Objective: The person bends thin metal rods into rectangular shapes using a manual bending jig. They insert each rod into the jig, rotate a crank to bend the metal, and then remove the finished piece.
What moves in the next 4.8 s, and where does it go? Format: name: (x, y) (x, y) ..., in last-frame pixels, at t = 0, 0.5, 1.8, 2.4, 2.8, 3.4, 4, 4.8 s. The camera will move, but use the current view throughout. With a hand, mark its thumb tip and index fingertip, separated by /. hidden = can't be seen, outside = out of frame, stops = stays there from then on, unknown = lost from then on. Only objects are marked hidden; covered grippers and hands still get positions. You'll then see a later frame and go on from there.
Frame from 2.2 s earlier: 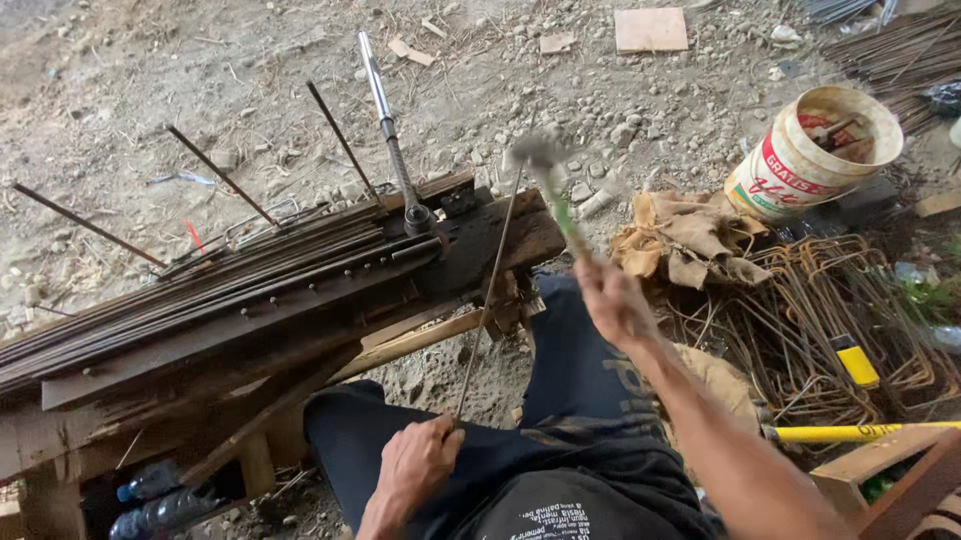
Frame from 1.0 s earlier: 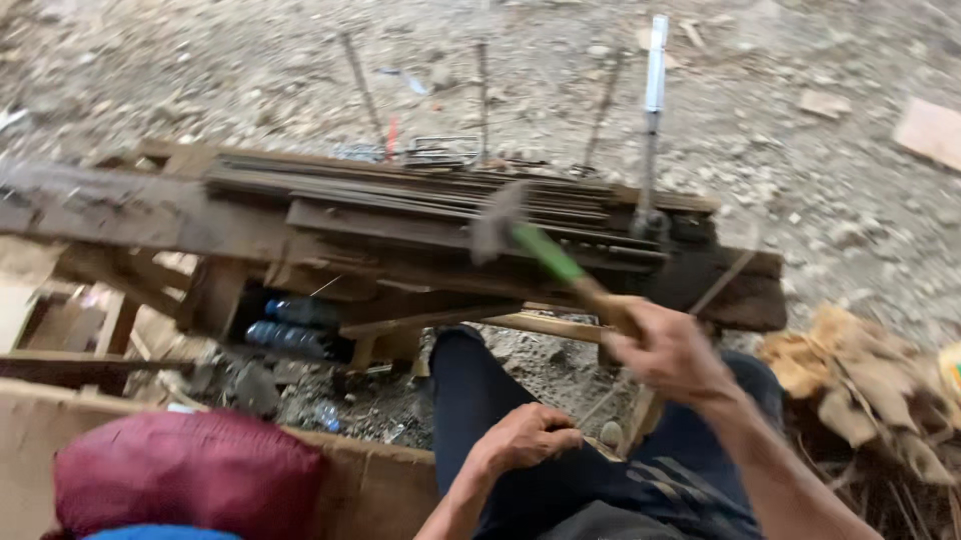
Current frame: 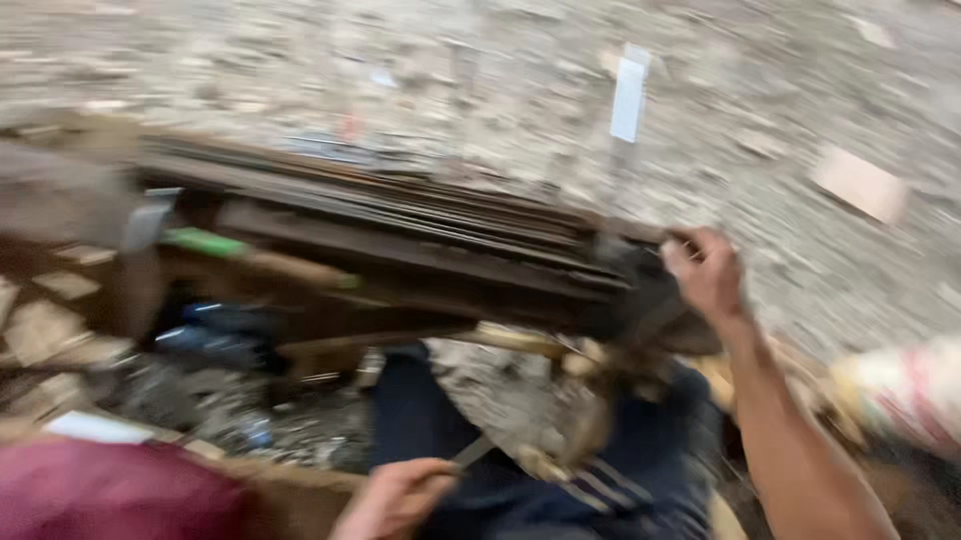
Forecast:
thin metal rod: (563, 368) (568, 364) (467, 247) (458, 244) (437, 243) (436, 240) (431, 239) (445, 239)
bending lever with chrome handle: (623, 147) (623, 147) (623, 147) (623, 147) (623, 147) (623, 147) (623, 147) (729, 227)
left hand: (449, 485)/(463, 483) (378, 466)/(384, 454) (465, 251)/(460, 228) (469, 256)/(461, 237) (477, 257)/(464, 239) (480, 254)/(466, 241) (481, 254)/(468, 238) (483, 254)/(474, 243)
right hand: (668, 245)/(669, 232) (750, 284)/(745, 274) (645, 285)/(644, 283) (643, 293)/(644, 287) (640, 288)/(638, 289) (641, 287)/(638, 289) (638, 224)/(630, 205) (752, 232)/(739, 230)

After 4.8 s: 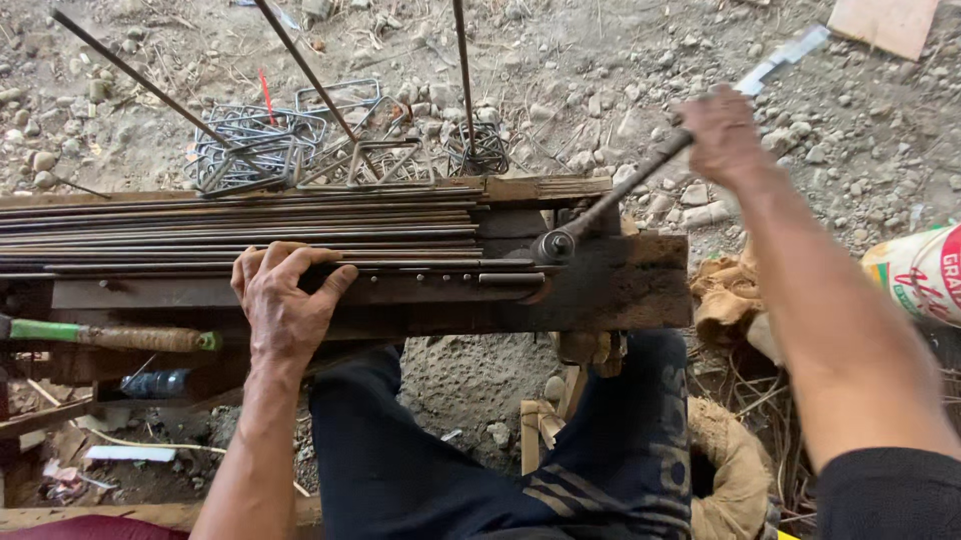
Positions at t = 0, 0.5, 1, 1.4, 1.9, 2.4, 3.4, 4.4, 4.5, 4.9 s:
thin metal rod: (300, 266) (301, 266) (304, 268) (295, 266) (295, 258) (289, 260) (289, 271) (646, 150) (662, 210) (668, 303)
bending lever with chrome handle: (683, 138) (715, 158) (733, 191) (767, 337) (745, 430) (508, 79) stops
left hand: (355, 270)/(343, 258) (352, 270)/(339, 258) (353, 273)/(333, 258) (356, 261)/(334, 245) (351, 257)/(333, 238) (347, 262)/(331, 245) (349, 268)/(334, 249) (630, 314)/(620, 272) (581, 351)/(576, 312) (443, 385)/(453, 338)
right hand: (708, 145)/(689, 146) (743, 171)/(713, 138) (746, 202)/(749, 202) (762, 369)/(787, 377) (728, 462)/(751, 478) (693, 409)/(717, 383) (535, 284)/(550, 291) (663, 356)/(648, 333) (675, 333)/(672, 313) (674, 330)/(672, 320)

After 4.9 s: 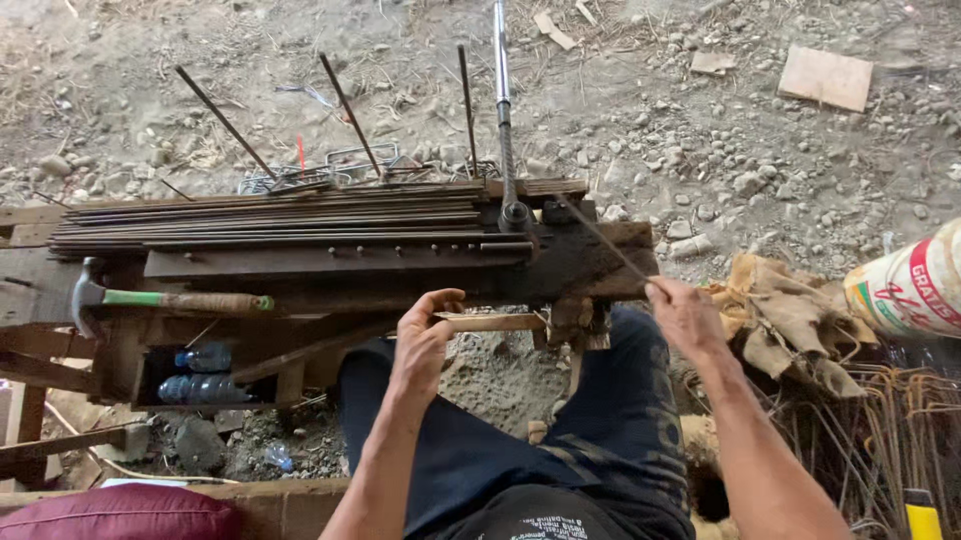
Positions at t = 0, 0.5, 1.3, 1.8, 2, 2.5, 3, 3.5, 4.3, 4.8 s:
thin metal rod: (638, 270) (661, 274) (616, 233) (597, 233) (599, 234) (592, 235) (583, 236) stops
bending lever with chrome handle: (503, 111) (503, 111) (503, 111) (503, 111) (503, 111) (503, 111) (503, 111) (499, 112) (670, 167) (669, 167)
left hand: (452, 330)/(461, 292) (375, 304)/(372, 280) (377, 249)/(379, 225) (388, 255)/(392, 244) (391, 260)/(396, 246) (397, 268)/(397, 242) (398, 267)/(394, 244) (402, 277)/(392, 247) (403, 269)/(395, 247) (397, 270)/(391, 246)
right hand: (644, 289)/(644, 286) (693, 295)/(693, 290) (665, 239)/(665, 238) (657, 238)/(655, 236) (634, 247)/(638, 242) (623, 242)/(626, 238) (597, 220)/(602, 222) (521, 167)/(493, 157) (679, 167)/(664, 154) (686, 170)/(668, 159)

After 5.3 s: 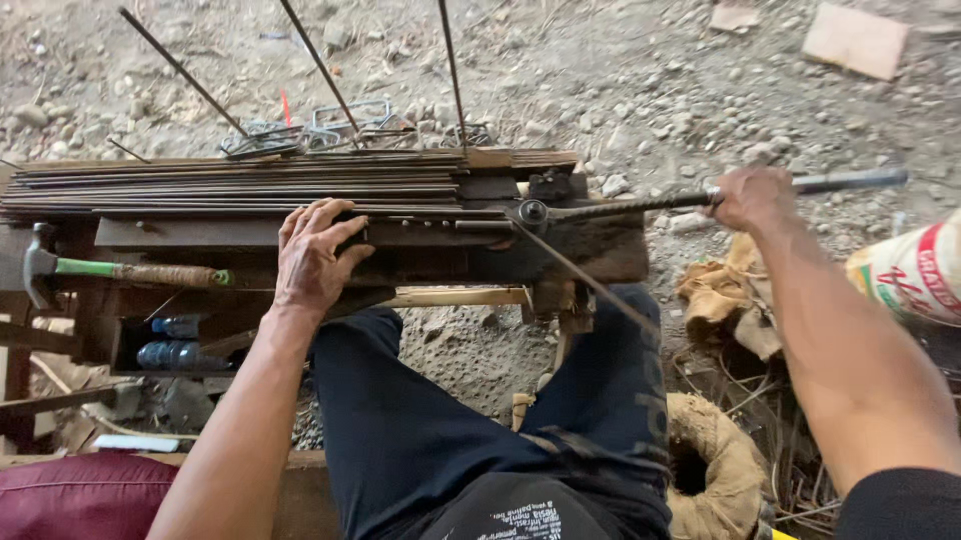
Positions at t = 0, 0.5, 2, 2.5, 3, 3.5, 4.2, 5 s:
thin metal rod: (550, 251) (536, 277) (515, 333) (510, 363) (494, 520) (346, 255) (431, 171) (536, 213)
bending lever with chrome handle: (713, 195) (727, 269) (723, 284) (722, 290) (723, 284) (708, 279) (501, 75) (501, 75)
left hand: (371, 250)/(366, 222) (580, 474)/(588, 457) (527, 539)/outside outside outside outside (554, 466)/(542, 461) (412, 293)/(437, 310)
right hand: (715, 213)/(735, 219) (702, 283)/(740, 283) (699, 306)/(738, 294) (701, 314)/(742, 340) (703, 314)/(753, 303) (678, 314)/(706, 274) (501, 379)/(480, 366) (675, 293)/(668, 293)

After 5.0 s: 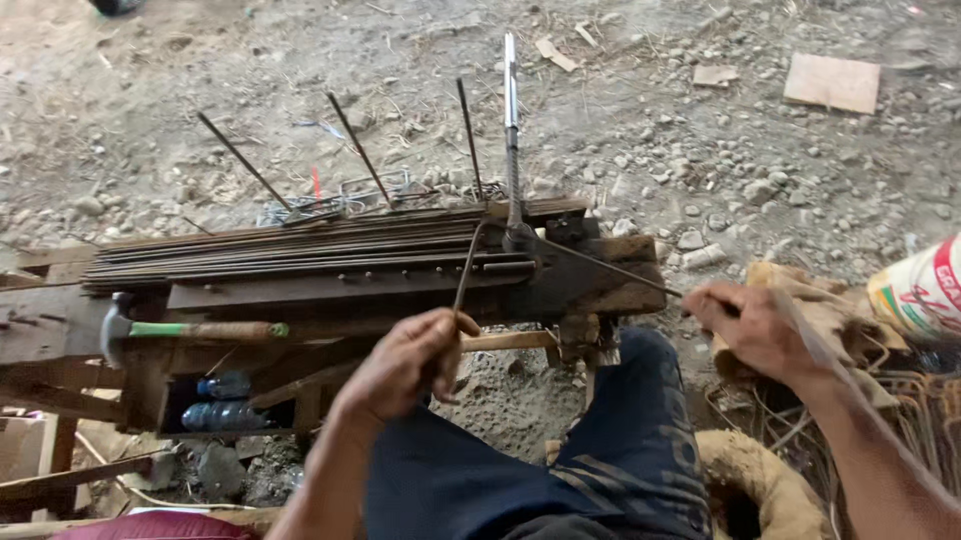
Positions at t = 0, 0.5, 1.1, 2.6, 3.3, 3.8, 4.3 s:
thin metal rod: (553, 245) (556, 265) (548, 263) (537, 257) stops
left hand: (450, 319)/(472, 334) (465, 357)/(490, 364) (468, 349)/(459, 308) (472, 345)/(467, 309) stops
right hand: (686, 307)/(681, 311) (681, 284)/(688, 290) (638, 258)/(653, 272) (535, 219)/(536, 215) (537, 236)/(544, 243) (540, 238)/(547, 248) (535, 192)/(509, 177)

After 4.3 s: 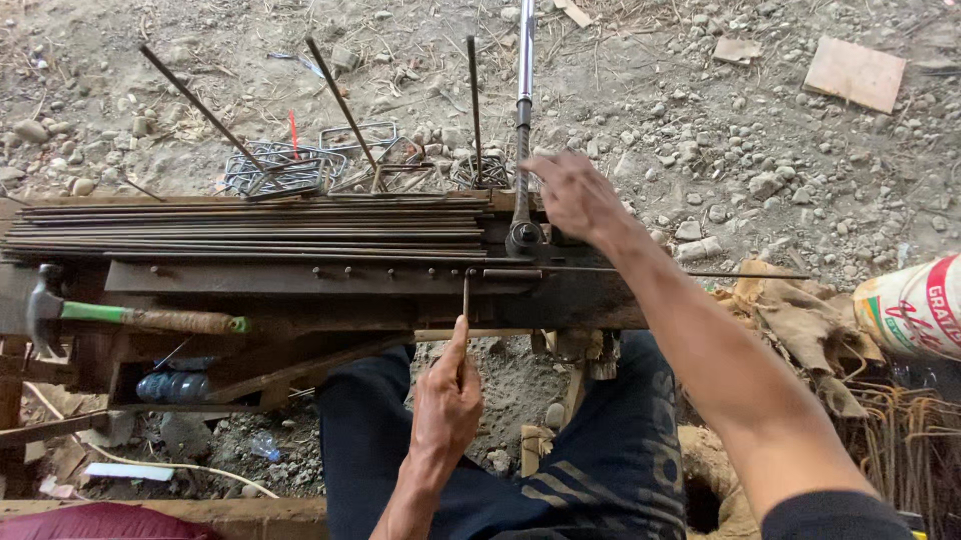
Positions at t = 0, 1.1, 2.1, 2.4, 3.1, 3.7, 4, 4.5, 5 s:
thin metal rod: (548, 268) (542, 272) (546, 280) (549, 290) (545, 293) (548, 304) (547, 298) (551, 313) (553, 295)
bending lever with chrome handle: (524, 112) (689, 192) (736, 306) (746, 324) (742, 397) (746, 366) (745, 359) (719, 324) (775, 283)
left hand: (470, 362)/(458, 317) (466, 366)/(456, 322) (461, 415)/(464, 346) (458, 418)/(458, 349) (463, 417)/(463, 350) (453, 415)/(446, 362) (458, 417)/(453, 364) (460, 344)/(475, 330) (470, 210)/(466, 224)
right hand: (549, 188)/(521, 166) (713, 193)/(691, 177) (739, 322)/(755, 328) (735, 344)/(756, 363) (718, 416)/(751, 429) (739, 379)/(768, 400) (745, 373)/(763, 394) (687, 337)/(705, 301) (571, 204)/(579, 223)

